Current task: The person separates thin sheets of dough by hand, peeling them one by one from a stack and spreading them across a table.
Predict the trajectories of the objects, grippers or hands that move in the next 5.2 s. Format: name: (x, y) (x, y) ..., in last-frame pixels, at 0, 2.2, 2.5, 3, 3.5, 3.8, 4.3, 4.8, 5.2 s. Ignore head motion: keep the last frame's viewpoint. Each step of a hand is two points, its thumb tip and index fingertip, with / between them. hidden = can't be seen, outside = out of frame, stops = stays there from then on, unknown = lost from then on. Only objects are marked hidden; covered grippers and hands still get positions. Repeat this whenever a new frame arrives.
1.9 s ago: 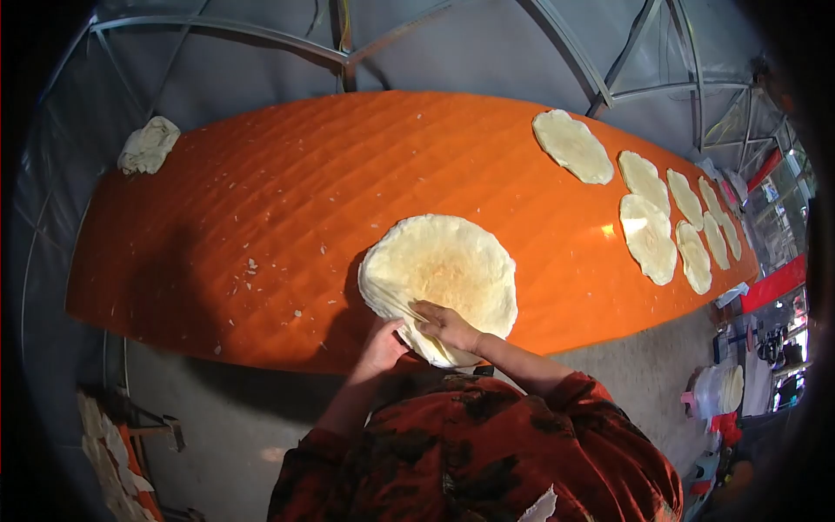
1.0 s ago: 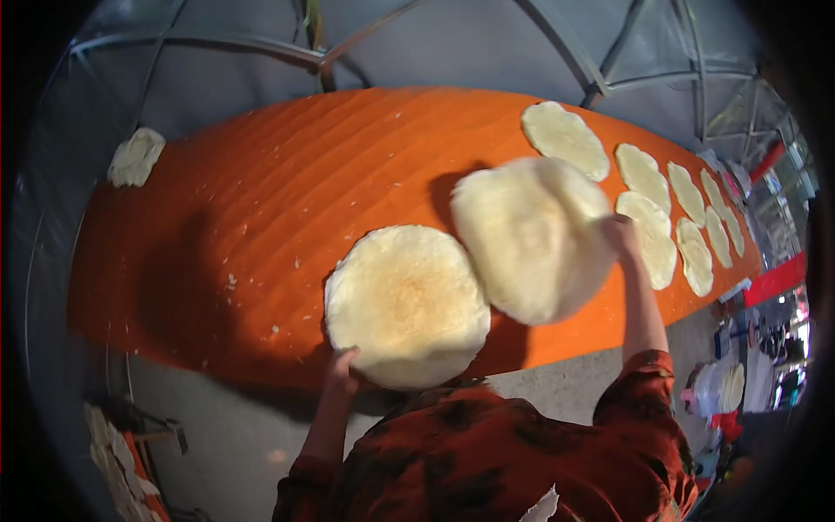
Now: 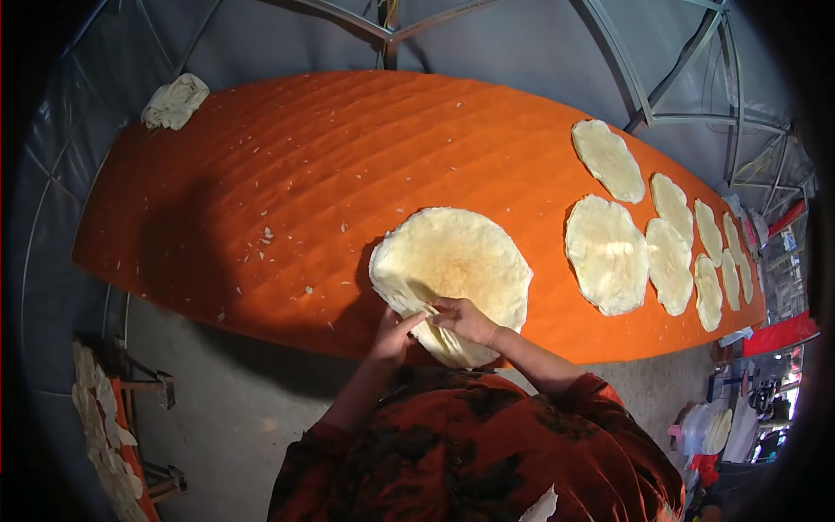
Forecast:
stack of dough sheets: (450, 284) (450, 249) stops
round dough sheet bundle: (607, 254) (607, 254) (607, 254) (600, 254) (573, 263) (578, 269) stops
round dough sheet bundle: (451, 279) (519, 136) stops
left hand: (422, 314)/(413, 294) (456, 298)/(449, 278) (579, 315)/(574, 308) (582, 264)/(570, 256) (572, 298)/(563, 278) (642, 279)/(638, 284) (684, 271)/(680, 263) (720, 267)/(719, 257) (738, 335)/(739, 331)
right hand: (432, 321)/(428, 302) (599, 376)/(594, 378) (614, 403)/(611, 403) (643, 429)/(642, 428) (687, 383)/(686, 382) (673, 379)/(669, 381) (698, 388)/(694, 390) (714, 374)/(711, 375) (720, 377)/(717, 378)

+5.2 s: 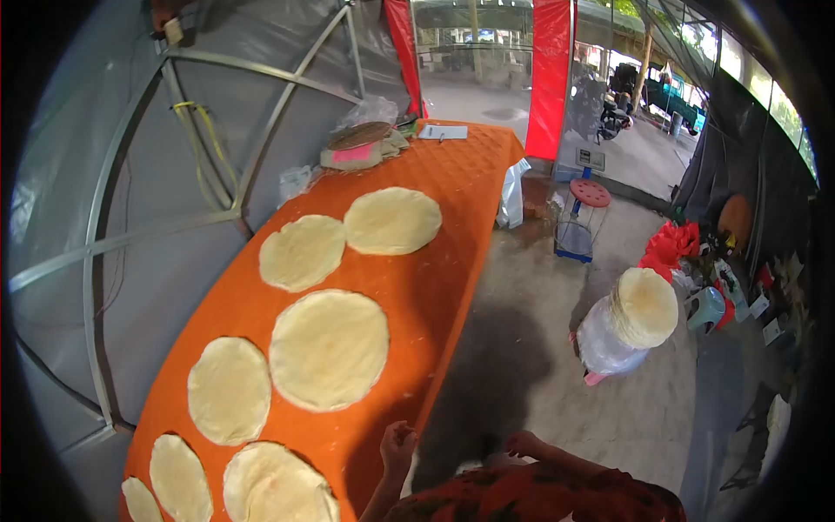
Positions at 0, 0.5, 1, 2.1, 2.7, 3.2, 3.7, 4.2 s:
stack of thin dough sheets: (391, 221) (391, 221) (392, 221) (388, 210) (386, 214) (396, 238) (404, 230) (396, 221)
thin dough sheet: hidden hidden hidden hidden (387, 219) (383, 193) (385, 186) (396, 231)
left hand: (412, 434)/(406, 425) (411, 296)/(413, 297) (387, 244)/(392, 251) (388, 216)/(380, 224) (396, 227)/(378, 229) (402, 252)/(392, 254) (409, 238)/(397, 246) (409, 237)/(404, 241)
right hand: (504, 448)/(504, 450) (515, 297)/(515, 301) (479, 222)/(478, 224) (403, 217)/(395, 215) (404, 223)/(395, 217) (392, 161)/(391, 162) (409, 171)/(407, 170) (419, 230)/(409, 228)

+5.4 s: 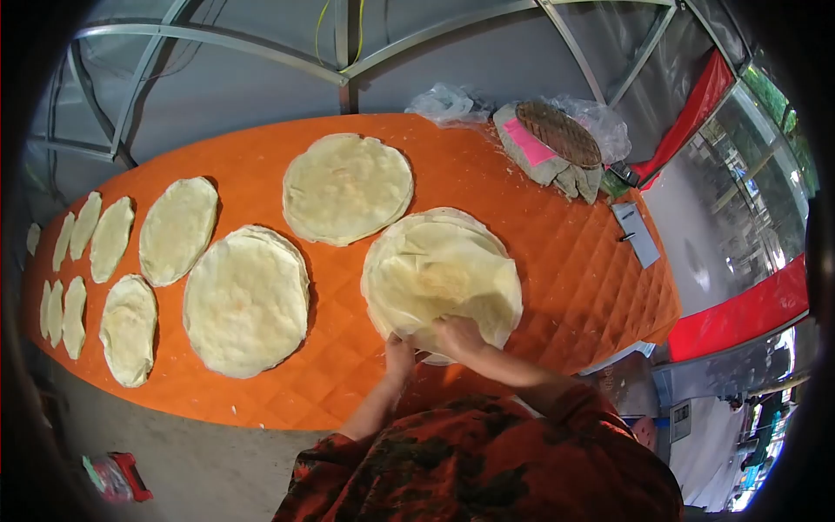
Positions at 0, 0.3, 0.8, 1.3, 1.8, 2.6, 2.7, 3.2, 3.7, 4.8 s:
stack of thin dough sheets: (441, 283) (443, 282) (464, 285) (432, 309) (473, 294) (444, 284) (447, 287) (439, 300) (423, 299) (414, 326)
thin dough sheet: (441, 283) (442, 282) (456, 284) (524, 233) (574, 275) stops
thin dough sheet: hidden hidden hidden hidden hidden hidden hidden (430, 300) (428, 299) (456, 234)
left hand: (415, 336)/(415, 324) (418, 334)/(418, 322) (405, 322)/(420, 321) (391, 330)/(384, 332) (463, 313)/(460, 315) (402, 331)/(402, 315) (400, 341)/(400, 331) (385, 344)/(399, 332) (385, 350)/(389, 334) (383, 360)/(386, 345)
right hand: (442, 331)/(441, 329) (429, 335)/(433, 331) (433, 345)/(429, 323) (590, 225)/(586, 213) (557, 321)/(555, 316) (524, 364)/(525, 355) (525, 359)/(527, 355) (423, 378)/(425, 338) (405, 368)/(410, 339) (439, 302)/(436, 298)

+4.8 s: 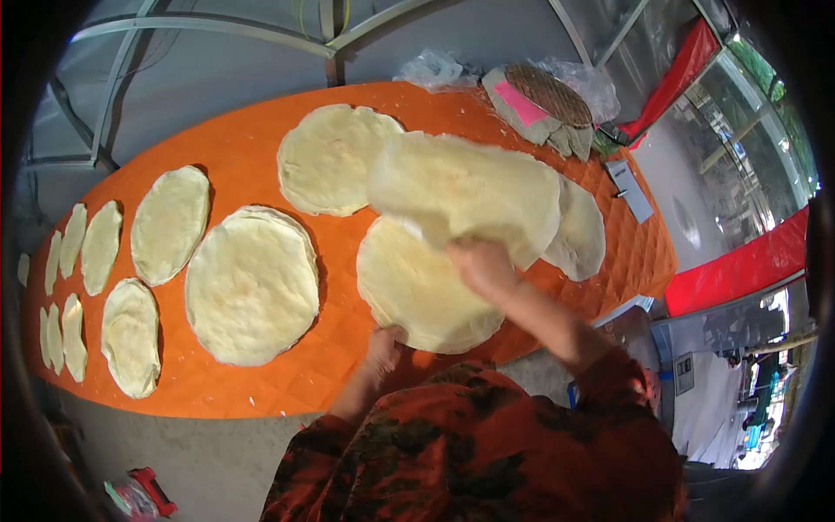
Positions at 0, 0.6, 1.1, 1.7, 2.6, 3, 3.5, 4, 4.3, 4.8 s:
stack of thin dough sheets: (428, 290) (438, 267) (437, 286) (453, 268) (461, 272) (436, 286) (438, 272) (438, 275) (435, 267) (439, 267)
thin dough sheet: (465, 193) (438, 261) (455, 182) (524, 197) stops
thin dough sheet: hidden hidden hidden hidden (467, 271) (536, 224) (434, 276) (442, 217) (435, 264) (439, 266)
left hand: (400, 327)/(402, 312) (402, 322)/(404, 310) (400, 321)/(399, 313) (395, 315)/(409, 302) (406, 321)/(416, 311) (403, 321)/(416, 317) (383, 319)/(402, 309) (402, 322)/(411, 309) stops
right hand: (461, 258)/(457, 255) (423, 327)/(420, 319) (499, 157)/(492, 151) (575, 211)/(578, 208) (436, 318)/(435, 306) (472, 203)/(468, 207) (441, 314)/(437, 308) (480, 244)/(474, 235) (447, 327)/(444, 316) (461, 334)/(460, 323)

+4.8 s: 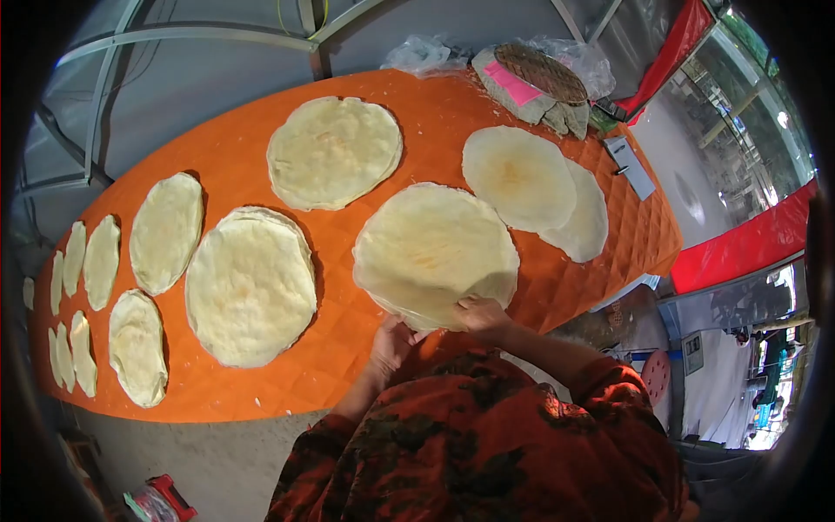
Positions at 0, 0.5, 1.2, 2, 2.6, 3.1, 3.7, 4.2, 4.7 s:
stack of thin dough sheets: (434, 256) (436, 256) (430, 260) (413, 273) (410, 280) (409, 275) (412, 272) (413, 270) (410, 206)
thin dough sheet: (434, 254) (436, 254) (430, 258) (418, 266) (424, 253) (414, 266) (458, 165) (457, 131) (457, 131)
left hand: (404, 314)/(410, 297) (402, 315)/(411, 300) (381, 310)/(391, 302) (378, 330)/(380, 321) (378, 330)/(381, 321) (380, 332)/(381, 323) (377, 325)/(377, 317) (381, 326)/(381, 317) (342, 282)/(359, 280)
right hand: (461, 323)/(459, 312) (437, 332)/(437, 305) (453, 350)/(448, 313) (400, 338)/(396, 321) (399, 316)/(399, 303) (376, 340)/(381, 320) (487, 138)/(487, 131) (455, 286)/(453, 263) (417, 165)/(417, 168)

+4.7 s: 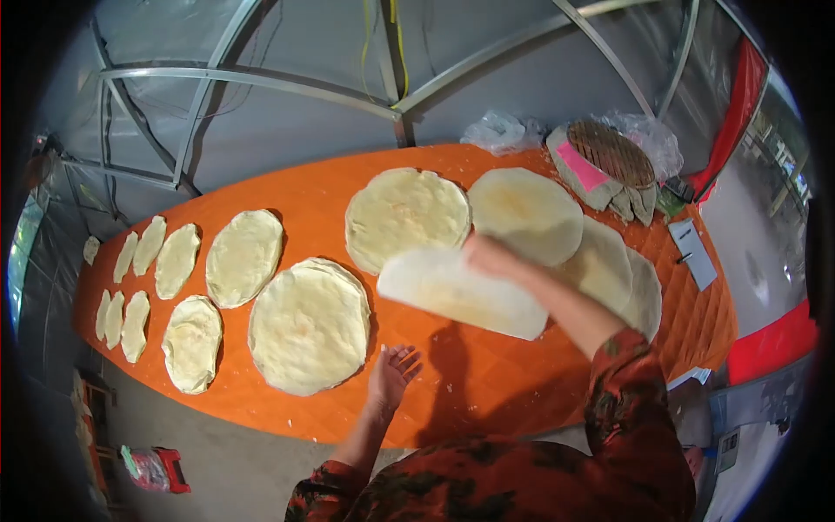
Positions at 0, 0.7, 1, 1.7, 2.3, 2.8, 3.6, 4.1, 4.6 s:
stack of thin dough sheets: (461, 291) (407, 218) (404, 220) (402, 211) (399, 209) (399, 252) (565, 323) stops
stack of wrinkled dough sheets: (406, 217) (404, 222) (409, 226) (404, 216) (395, 223) (368, 314) (381, 338) (374, 341) (368, 355)
left hand: (386, 348)/(402, 349) (345, 255)/(343, 248) (349, 245)/(352, 246) (358, 241)/(354, 225) (356, 241)/(354, 231) (325, 353)/(325, 343) (345, 394)/(343, 376) (347, 398)/(340, 377) (328, 403)/(335, 385)
right hand: (470, 256)/(470, 258) (413, 256)/(407, 246) (399, 261)/(400, 250) (371, 251)/(384, 231) (379, 238)/(381, 238) (415, 250)/(415, 258) (465, 394)/(467, 397) (379, 365)/(379, 362) (364, 350)/(363, 351)

